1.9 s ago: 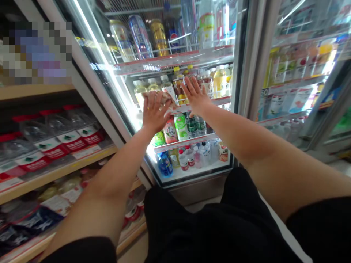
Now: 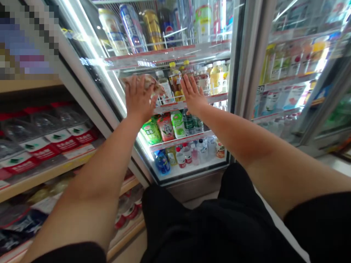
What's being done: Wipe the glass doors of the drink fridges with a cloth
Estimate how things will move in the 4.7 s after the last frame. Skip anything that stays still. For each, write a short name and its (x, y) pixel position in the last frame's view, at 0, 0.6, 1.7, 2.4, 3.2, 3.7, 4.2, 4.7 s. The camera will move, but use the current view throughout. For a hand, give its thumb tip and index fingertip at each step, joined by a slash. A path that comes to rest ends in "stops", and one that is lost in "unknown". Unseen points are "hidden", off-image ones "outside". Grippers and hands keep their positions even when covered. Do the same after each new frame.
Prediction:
beige patterned cloth: (143, 84) (167, 126) (158, 104) (147, 63) (142, 62) (143, 80) (153, 98) (146, 104)
left hand: (159, 98)/(155, 86) (172, 136)/(175, 131) (168, 114)/(167, 105) (162, 81)/(156, 65) (157, 79)/(150, 64) (160, 94)/(152, 80) (164, 112)/(161, 100) (159, 117)/(157, 105)

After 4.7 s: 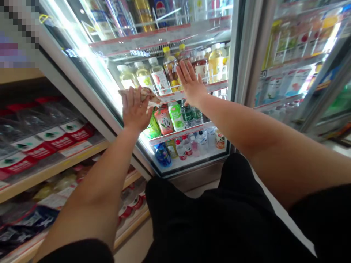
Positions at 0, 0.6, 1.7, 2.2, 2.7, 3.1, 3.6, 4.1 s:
beige patterned cloth: (140, 96) (150, 100) (149, 62) (140, 72) (140, 87) (155, 113) (156, 116) (148, 100)
left hand: (155, 110)/(152, 97) (162, 110)/(159, 99) (164, 76)/(159, 62) (157, 85)/(150, 72) (156, 98)/(148, 87) (165, 121)/(164, 112) (165, 126)/(166, 117) (158, 111)/(156, 100)
right hand: (178, 101)/(174, 68) (179, 99)/(174, 67) (182, 100)/(175, 69) (185, 102)/(176, 71) stops

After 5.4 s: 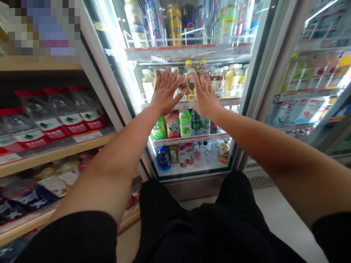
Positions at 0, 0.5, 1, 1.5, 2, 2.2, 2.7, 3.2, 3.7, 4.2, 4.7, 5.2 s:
beige patterned cloth: (173, 81) (170, 92) (183, 83) (186, 85) (201, 68) (207, 56) (206, 37) (166, 50) (201, 41) (237, 47) (228, 82) (224, 92)
left hand: (185, 96)/(183, 78) (169, 97)/(165, 77) (165, 102)/(157, 84) (164, 93)/(154, 77) (167, 90)/(155, 75) (167, 91)/(155, 75) stops
right hand: (193, 102)/(192, 72) (176, 97)/(164, 91) (183, 89)/(170, 82) (185, 92)/(174, 84) (196, 76)/(190, 65) (205, 64)/(200, 54) (203, 52)/(200, 32) (171, 54)/(158, 40) (203, 52)/(194, 34) (232, 60)/(232, 42) (228, 89)/(223, 78) (225, 97)/(217, 87)

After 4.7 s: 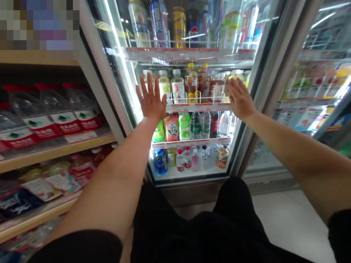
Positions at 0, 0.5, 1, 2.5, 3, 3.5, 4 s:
beige patterned cloth: (230, 88) (227, 97) (230, 88) (190, 105) (198, 91) (216, 99) (234, 102)
left hand: (167, 95)/(157, 77) (166, 95)/(157, 78) (167, 111)/(157, 96) stops
right hand: (231, 95)/(226, 84) (227, 103)/(220, 92) (228, 100)/(223, 84) (195, 110)/(178, 100) (201, 103)/(189, 86) (221, 104)/(209, 93) (236, 107)/(228, 96)

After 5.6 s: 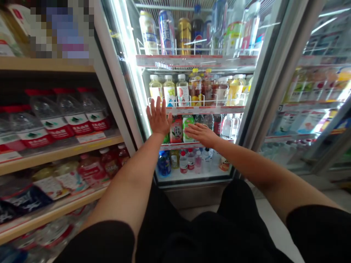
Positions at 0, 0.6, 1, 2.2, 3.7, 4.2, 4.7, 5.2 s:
beige patterned cloth: (191, 131) (190, 100) (187, 69) (193, 61) (227, 88) (230, 97) (192, 112) (181, 99)
left hand: (171, 114)/(164, 101) (161, 107)/(153, 92) stops
right hand: (197, 134)/(182, 132) (192, 110)/(180, 98) (190, 79)/(182, 59) (195, 68)/(184, 54) (227, 94)/(221, 81) (226, 107)/(222, 92) (195, 115)/(182, 107) (184, 105)/(172, 95)

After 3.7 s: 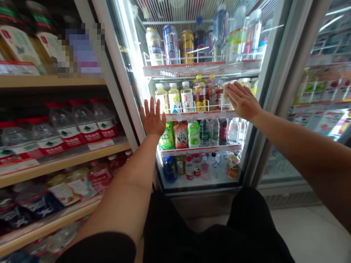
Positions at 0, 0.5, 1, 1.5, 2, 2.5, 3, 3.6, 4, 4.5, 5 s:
beige patterned cloth: (231, 92) (235, 101) (197, 118) (185, 105) (193, 98) (217, 105) (225, 102) (198, 133) (193, 132) (205, 123) (198, 118)
left hand: (164, 114)/(158, 100) (165, 114)/(159, 100) (164, 115)/(159, 100) (164, 115)/(159, 100) (163, 114)/(159, 101) (164, 114)/(158, 100) (164, 113)/(157, 100) (173, 135)/(168, 125) stops
right hand: (233, 98)/(226, 85) (232, 112)/(227, 97) (200, 120)/(187, 113) (189, 111)/(176, 102) (196, 106)/(184, 96) (218, 110)/(208, 101) (224, 111)/(219, 99) (201, 137)/(188, 132) (195, 136)/(182, 131) (208, 129)/(195, 121) (202, 124)/(190, 115)

